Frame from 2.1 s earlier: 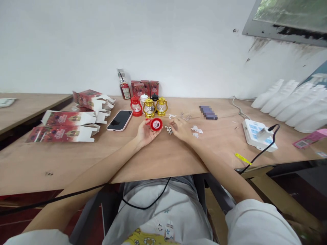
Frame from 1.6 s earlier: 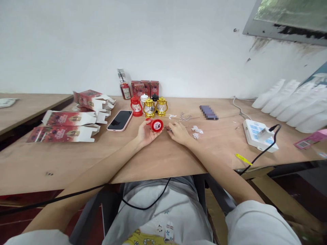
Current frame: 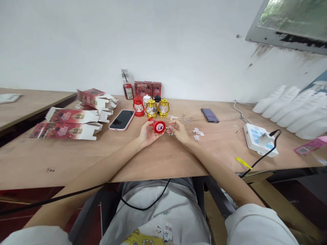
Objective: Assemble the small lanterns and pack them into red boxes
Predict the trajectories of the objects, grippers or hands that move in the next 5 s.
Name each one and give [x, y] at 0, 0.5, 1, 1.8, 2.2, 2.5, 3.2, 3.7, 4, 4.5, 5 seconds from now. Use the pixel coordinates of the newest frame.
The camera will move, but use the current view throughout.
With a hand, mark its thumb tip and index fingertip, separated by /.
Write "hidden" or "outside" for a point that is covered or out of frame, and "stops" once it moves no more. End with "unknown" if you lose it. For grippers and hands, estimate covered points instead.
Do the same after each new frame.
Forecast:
silver button battery: [169, 125] [170, 126] [168, 126] [163, 128] hidden hidden hidden hidden hidden hidden hidden
silver button battery: hidden hidden hidden hidden hidden hidden hidden [169, 125] [165, 126] [163, 128] [164, 129]
right hand: [168, 126]/[169, 125] [170, 126]/[172, 124] [169, 126]/[170, 126] [165, 129]/[162, 130] [172, 125]/[169, 122] [169, 132]/[166, 128] [171, 131]/[166, 127] [171, 126]/[168, 122] [168, 127]/[167, 126] [165, 129]/[164, 130] [165, 128]/[167, 122]

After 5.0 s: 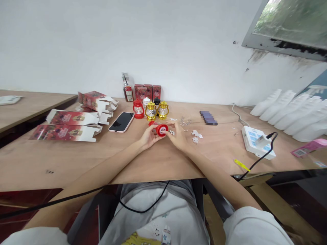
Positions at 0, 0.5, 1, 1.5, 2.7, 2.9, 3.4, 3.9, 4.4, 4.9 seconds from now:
right hand: [165, 130]/[166, 125] [165, 131]/[164, 126] [165, 131]/[164, 133] [165, 131]/[166, 130] [164, 132]/[167, 129] [164, 132]/[165, 129] [163, 135]/[165, 131] [191, 130]/[192, 128] [192, 130]/[187, 131] [189, 128]/[183, 125]

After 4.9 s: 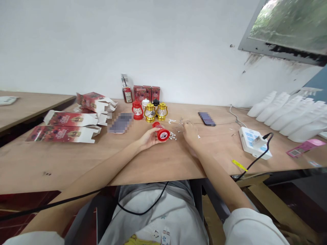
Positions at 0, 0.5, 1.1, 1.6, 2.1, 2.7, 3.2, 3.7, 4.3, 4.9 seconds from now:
small red lantern: [161, 132] [156, 127] [159, 131] [159, 131] [160, 131] [160, 131] [160, 132] [160, 132] [160, 131] [158, 130]
white battery cover: hidden [165, 129] [164, 131] [163, 133] [164, 133] [164, 133] [163, 134] [163, 134] [164, 136] hidden
left hand: [161, 129]/[163, 129] [152, 124]/[154, 124] [158, 127]/[160, 126] [160, 128]/[162, 127] [160, 128]/[163, 128] [160, 128]/[162, 128] stops
right hand: [188, 129]/[182, 126] [166, 130]/[168, 129] [165, 131]/[165, 131] [166, 132]/[166, 134] [167, 131]/[168, 134] [167, 131]/[170, 134] [168, 131]/[170, 134] [166, 131]/[169, 132] [164, 132]/[165, 131] [163, 137]/[162, 134]

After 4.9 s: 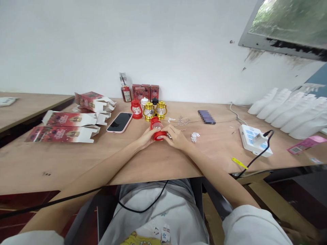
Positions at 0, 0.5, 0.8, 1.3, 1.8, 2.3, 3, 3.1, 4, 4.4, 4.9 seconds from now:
right hand: [162, 136]/[161, 133] [161, 138]/[160, 134] [161, 140]/[163, 138] [160, 140]/[163, 138] [159, 139]/[163, 137] [158, 139]/[162, 136] [180, 132]/[172, 128] [182, 132]/[174, 128] [171, 128]/[169, 122] [172, 127]/[169, 122] [176, 128]/[174, 129]

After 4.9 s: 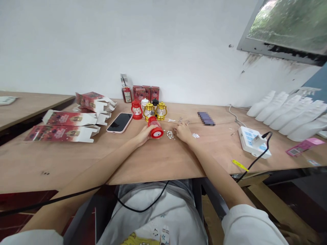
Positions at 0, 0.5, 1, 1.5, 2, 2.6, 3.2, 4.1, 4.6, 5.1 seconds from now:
right hand: [176, 129]/[174, 130] [177, 130]/[175, 129] [170, 128]/[171, 130] [160, 136]/[159, 137] [160, 135]/[161, 138] stops

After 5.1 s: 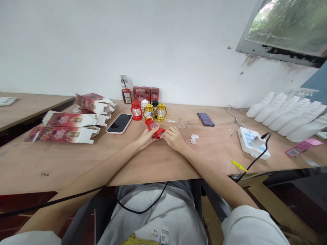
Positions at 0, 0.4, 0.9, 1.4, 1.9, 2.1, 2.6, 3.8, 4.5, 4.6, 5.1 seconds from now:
left hand: [160, 127]/[159, 126] [160, 127]/[159, 126] [160, 127]/[159, 126] [160, 127]/[159, 126] [160, 128]/[158, 126] [160, 128]/[158, 126] [160, 127]/[157, 125] [160, 133]/[154, 118] [152, 120]/[151, 122] stops
right hand: [161, 136]/[162, 137] [161, 136]/[162, 137] [161, 135]/[161, 137] [162, 135]/[162, 137] [161, 135]/[163, 137] [161, 135]/[163, 137] [161, 134]/[163, 136] [178, 127]/[174, 123] [175, 123]/[172, 125] [176, 122]/[173, 125] [179, 119]/[177, 123]

